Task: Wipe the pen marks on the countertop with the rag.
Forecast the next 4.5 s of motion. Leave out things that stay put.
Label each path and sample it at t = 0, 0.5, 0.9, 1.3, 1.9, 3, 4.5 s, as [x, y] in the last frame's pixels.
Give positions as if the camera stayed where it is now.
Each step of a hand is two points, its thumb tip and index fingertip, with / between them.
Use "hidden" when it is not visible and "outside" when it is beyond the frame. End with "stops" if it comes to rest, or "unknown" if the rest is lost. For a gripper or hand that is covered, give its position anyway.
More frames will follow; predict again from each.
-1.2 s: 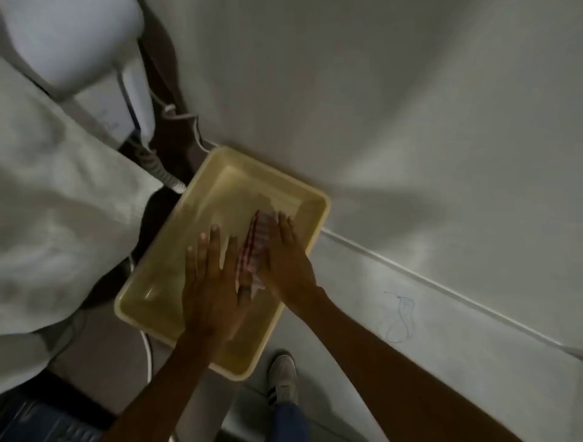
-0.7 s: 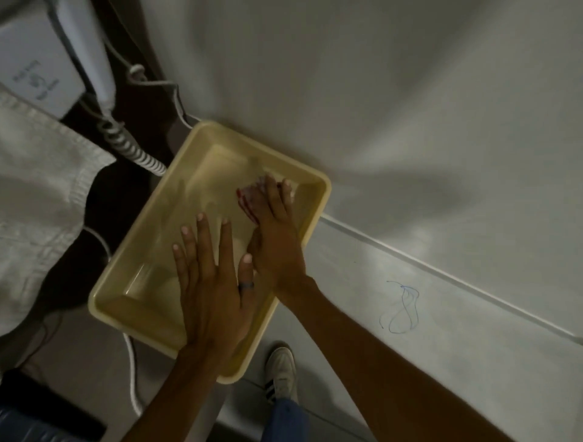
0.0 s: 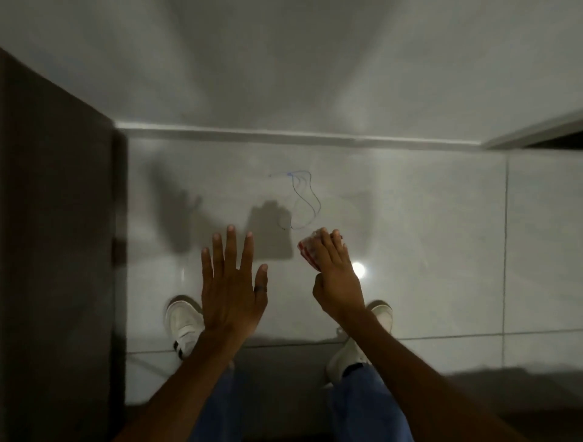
red and white checkered rag: [319, 250] [315, 217] [305, 173] [309, 196] [292, 213] [269, 195] [337, 191]
left hand: [264, 265]/[245, 232] [258, 231]/[245, 209] stops
right hand: [325, 276]/[317, 234] [304, 230]/[314, 207] [296, 179]/[306, 160] [299, 204]/[306, 185] [284, 224]/[290, 203] [262, 207]/[264, 184] [329, 198]/[336, 179]

